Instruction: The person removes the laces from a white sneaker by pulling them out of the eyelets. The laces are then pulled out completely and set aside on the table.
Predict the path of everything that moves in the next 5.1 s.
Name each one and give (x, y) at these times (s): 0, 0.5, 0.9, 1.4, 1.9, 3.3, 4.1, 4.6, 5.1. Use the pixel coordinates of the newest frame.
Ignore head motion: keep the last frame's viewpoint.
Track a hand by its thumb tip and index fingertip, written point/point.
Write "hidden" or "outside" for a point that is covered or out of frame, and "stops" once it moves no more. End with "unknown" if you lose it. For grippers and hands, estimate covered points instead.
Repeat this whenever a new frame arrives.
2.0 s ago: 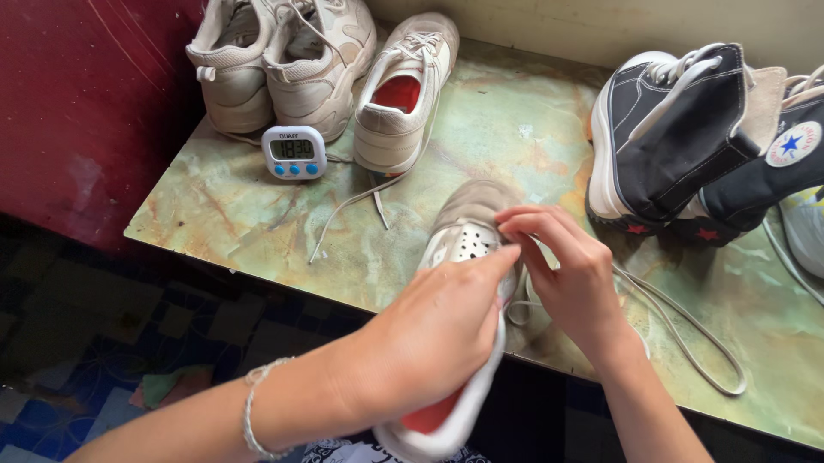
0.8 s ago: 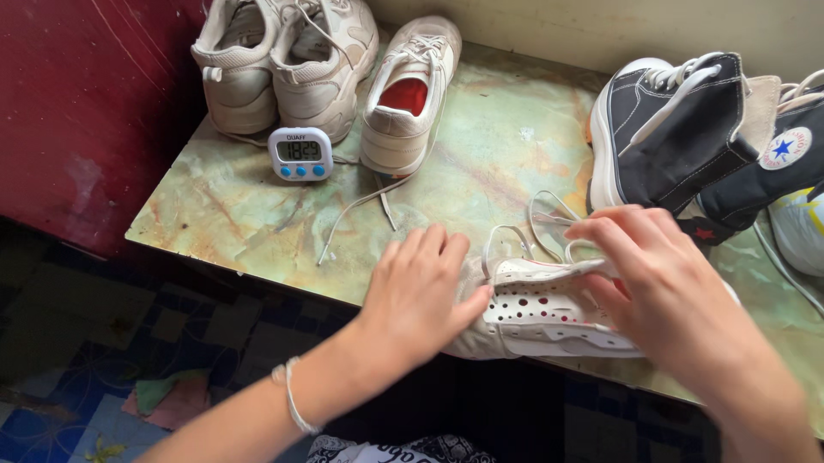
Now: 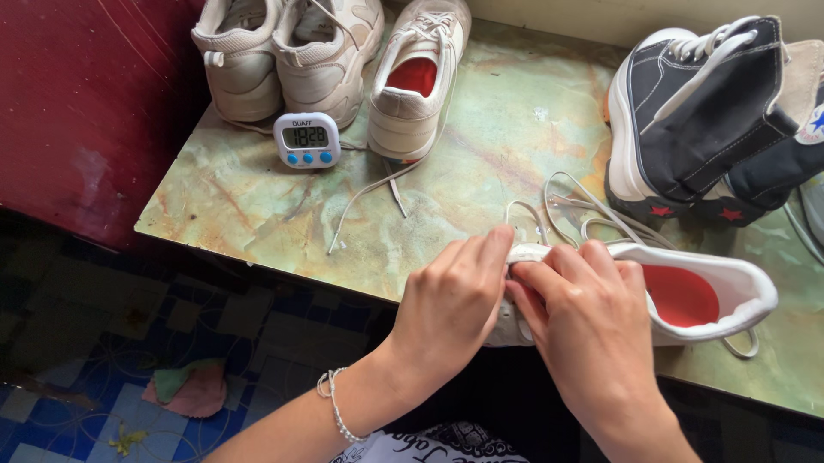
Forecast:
white sneaker with red insole and perforated tongue: (615, 296) (615, 293) (619, 297) (615, 295) (618, 294) (523, 279) (524, 188) stops
off-white shoelace: (579, 221) (580, 218) (581, 220) (580, 220) (589, 218) (635, 234) (675, 232) (639, 190) (594, 160)
left hand: (495, 276)/(501, 238) (502, 268)/(495, 251) (500, 256)/(511, 235) (498, 252)/(493, 248) (481, 217)/(474, 216) (558, 421)/(476, 270) (483, 310)/(498, 202) (501, 235)/(504, 152) (601, 126)/(606, 142)
right hand: (510, 291)/(520, 276) (511, 277)/(520, 270) (515, 274)/(524, 271) (518, 277)/(524, 270) (515, 276)/(524, 268) (659, 303)/(635, 262) (560, 243)/(556, 214) (584, 189)/(589, 182) (561, 53)/(559, 43)

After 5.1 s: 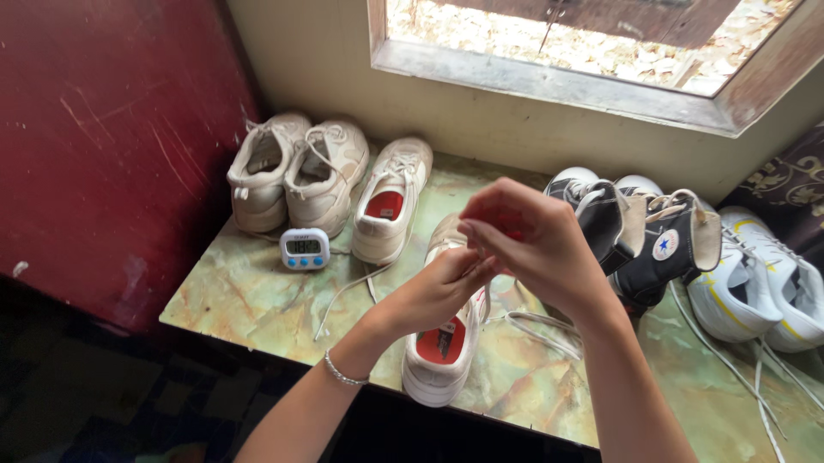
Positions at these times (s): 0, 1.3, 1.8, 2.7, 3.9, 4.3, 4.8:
off-white shoelace: (496, 289) (548, 239) (465, 165) (456, 174) (436, 215) (443, 168) (511, 239)
left hand: (503, 263)/(515, 269) (548, 269)/(575, 300) (408, 151)/(400, 184) (374, 115)/(362, 142) (453, 115)/(463, 129) (349, 98)/(371, 118) (420, 223)/(408, 174)
right hand: (464, 228)/(465, 220) (556, 82)/(558, 54) (645, 146)/(647, 136) (661, 220)/(659, 209) (431, 199)/(430, 170) (488, 192)/(469, 207) (546, 176)/(524, 204)

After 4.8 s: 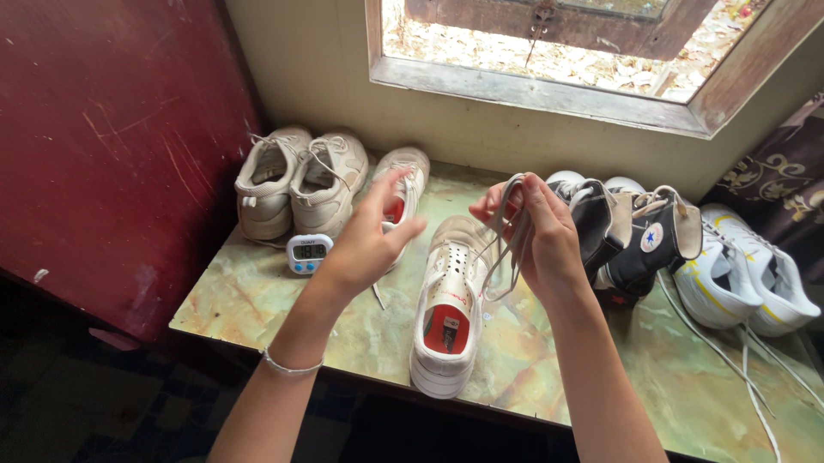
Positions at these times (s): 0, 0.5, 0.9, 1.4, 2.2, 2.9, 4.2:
white sneaker with red insole and perforated tongue: (451, 304) (451, 304) (451, 304) (453, 297) (450, 305) (440, 292) (414, 328)
off-white shoelace: (505, 234) (513, 259) (491, 255) (530, 266) (502, 223) (497, 215) (497, 215)
left hand: (417, 224)/(404, 178) (513, 258)/(521, 270) (500, 254)/(504, 271) (502, 333)/(481, 295) (467, 411)/(469, 337) (452, 379)/(442, 335) (400, 373)/(372, 335)
right hand: (534, 173)/(515, 201) (520, 189)/(504, 212) (509, 242)/(494, 247) (523, 249)/(515, 262) (501, 221)/(519, 208) (486, 248)/(490, 220) (457, 323)/(464, 279)

